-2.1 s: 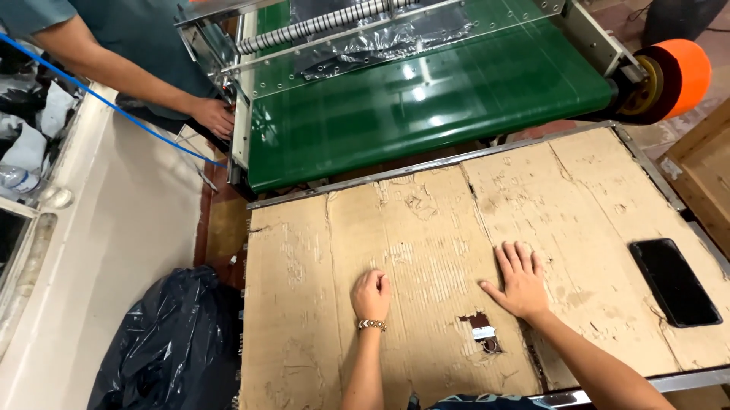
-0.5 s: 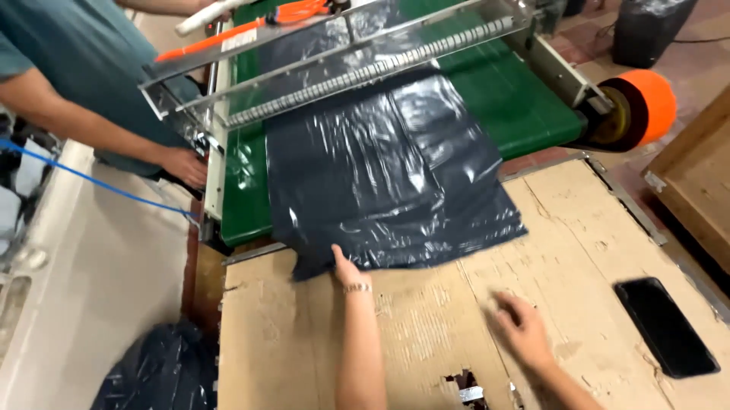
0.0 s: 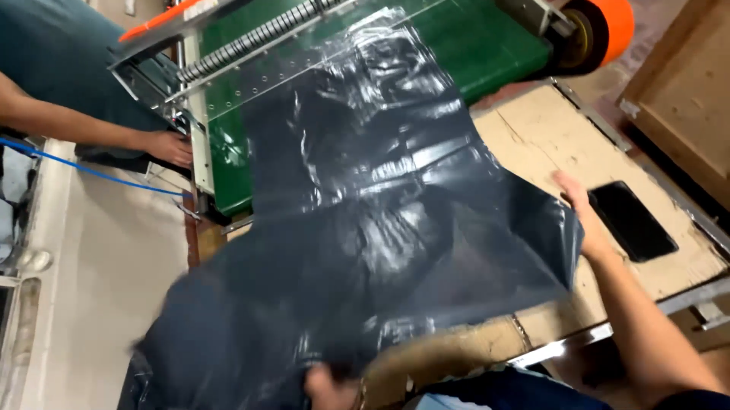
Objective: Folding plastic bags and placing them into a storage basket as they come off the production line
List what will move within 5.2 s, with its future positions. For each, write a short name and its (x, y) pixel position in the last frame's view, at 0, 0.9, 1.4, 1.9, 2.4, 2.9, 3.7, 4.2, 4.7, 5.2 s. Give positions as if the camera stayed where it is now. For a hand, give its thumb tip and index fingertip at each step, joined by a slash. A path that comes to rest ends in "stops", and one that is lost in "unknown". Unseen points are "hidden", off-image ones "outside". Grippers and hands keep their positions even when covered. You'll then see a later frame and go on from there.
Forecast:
black plastic bag: (365, 228) (407, 193) (370, 210) (370, 220) (382, 263) (386, 242) (409, 234) (381, 218) (398, 244) (400, 251)
right hand: (550, 209)/(551, 190) (545, 139)/(531, 135) (544, 230)/(542, 229) (541, 239)/(539, 236) (579, 295)/(584, 290) (415, 277)/(401, 253) (457, 125)/(464, 108) (498, 169)/(504, 168) (521, 173)/(502, 174) (474, 174)/(467, 155)

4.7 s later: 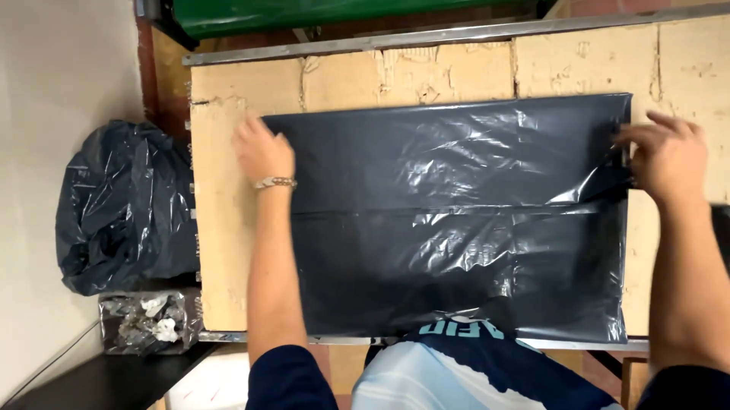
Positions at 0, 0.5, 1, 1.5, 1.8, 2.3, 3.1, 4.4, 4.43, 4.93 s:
black plastic bag: (451, 216) (444, 218) (458, 205) (455, 240) (454, 235) (469, 233) (463, 235) (527, 223) (530, 225) (534, 236)
left hand: (286, 135)/(258, 113) (311, 130)/(303, 113) (237, 146)/(252, 136) (281, 295)/(291, 293) (284, 298)/(297, 291) (434, 278)/(431, 245) (390, 222)/(375, 180) (429, 210)/(420, 209) (432, 209)/(422, 209) (444, 217)/(433, 217)
right hand: (636, 147)/(608, 137) (571, 119)/(580, 87) (686, 100)/(687, 98) (622, 279)/(617, 265) (607, 279)/(603, 272) (433, 289)/(448, 237) (488, 208)/(522, 164) (528, 283)/(496, 271) (530, 285)/(500, 274) (607, 267)/(613, 253)

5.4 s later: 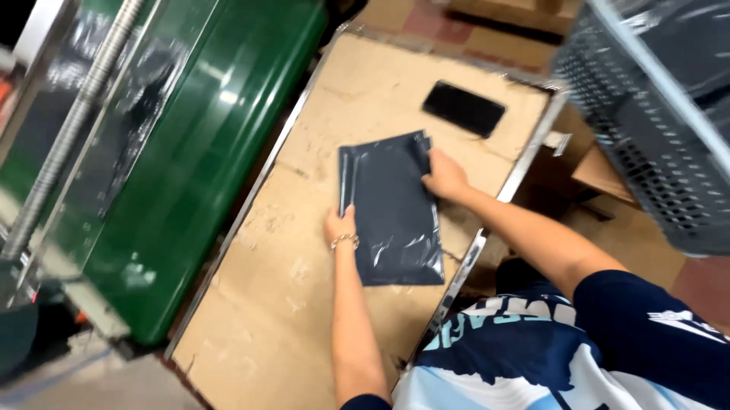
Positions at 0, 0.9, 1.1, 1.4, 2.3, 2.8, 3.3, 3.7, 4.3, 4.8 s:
black plastic bag: (390, 208) outside outside outside outside hidden hidden hidden outside outside
left hand: (352, 205)/(338, 207) (458, 168)/(447, 156) (451, 177)/(440, 170) (444, 180)/(432, 178) (409, 237)/(401, 233) (366, 319)/(359, 315) (340, 360)/(335, 356) (320, 324)/(318, 326) (321, 320)/(319, 319) (321, 321)/(319, 320)

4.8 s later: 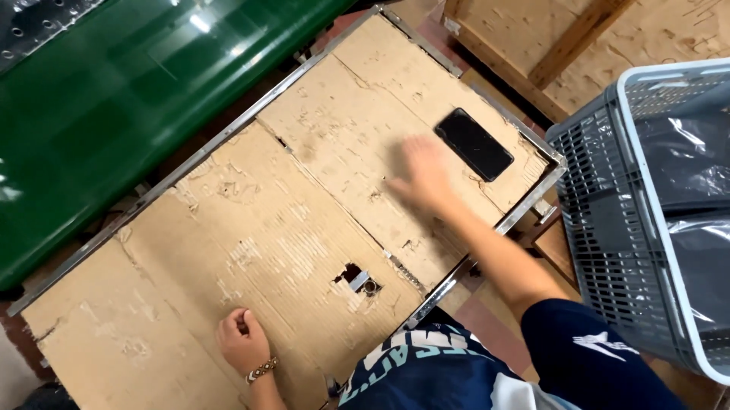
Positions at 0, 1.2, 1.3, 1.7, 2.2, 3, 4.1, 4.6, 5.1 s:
black plastic bag: (40, 23) (40, 23) (40, 23) (40, 23) (84, 60) (150, 115) (340, 359) outside (357, 406)
left hand: (246, 314)/(244, 312) (247, 315)/(246, 312) (248, 316)/(246, 313) (247, 314)/(243, 311) (177, 214)/(187, 212) (169, 212)/(184, 205) outside outside outside
right hand: (387, 184)/(403, 139) (452, 155)/(480, 117) (452, 156)/(484, 115) (464, 163)/(500, 117) (390, 268)/(392, 240) (364, 271)/(366, 249) (475, 234)/(460, 221) unknown

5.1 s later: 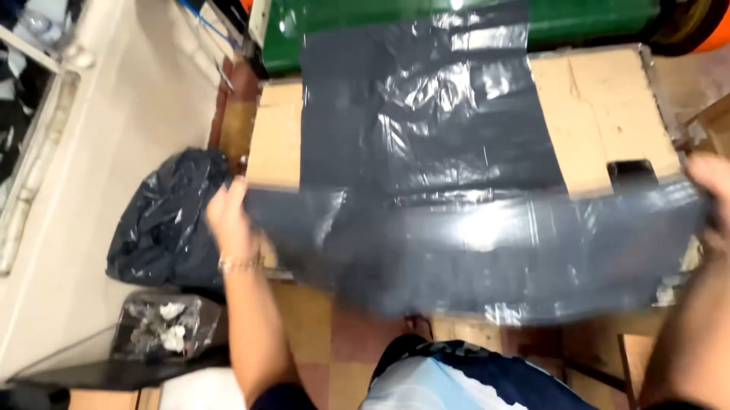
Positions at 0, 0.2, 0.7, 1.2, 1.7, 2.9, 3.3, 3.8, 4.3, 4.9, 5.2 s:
black plastic bag: (439, 182) (437, 147) (420, 128) (421, 129) (428, 132) (425, 138) (428, 157) (433, 154) (436, 166) (432, 161) (436, 179)
left hand: (243, 185)/(241, 191) (269, 114)/(271, 106) (302, 225)/(299, 237) (293, 233)/(292, 240) (384, 211)/(378, 196) (361, 108)/(346, 92) (361, 89)/(364, 91) (282, 120)/(303, 129) (304, 136)/(294, 131) (355, 142)/(345, 116) (317, 124)/(316, 122)

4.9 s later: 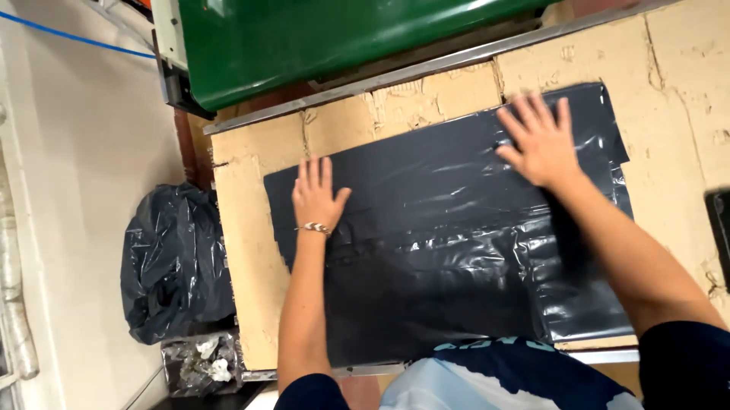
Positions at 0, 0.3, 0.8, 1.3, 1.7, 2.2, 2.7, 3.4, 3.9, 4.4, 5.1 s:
black plastic bag: (456, 228) (461, 235) (443, 222) (447, 237) (445, 229) (445, 229) (428, 237) (446, 238) (445, 233) (442, 233) (488, 269)
left hand: (348, 188)/(326, 157) (294, 173)/(291, 170) (247, 194)/(239, 197) (300, 297)/(304, 302) (309, 287)/(285, 280) (267, 277)/(283, 261) (283, 265)/(264, 256) (419, 269)/(405, 240) (428, 222)/(416, 194) (357, 294)/(328, 256) (426, 230)/(439, 250)
right hand: (494, 145)/(497, 107) (559, 101)/(556, 93) (652, 87)/(649, 93) (603, 246)/(597, 248) (600, 253)/(611, 240) (599, 244)/(639, 229) (603, 216)/(618, 211) (432, 277)/(429, 248) (419, 214)/(426, 180) (523, 185)/(563, 151) (472, 317)/(456, 306)

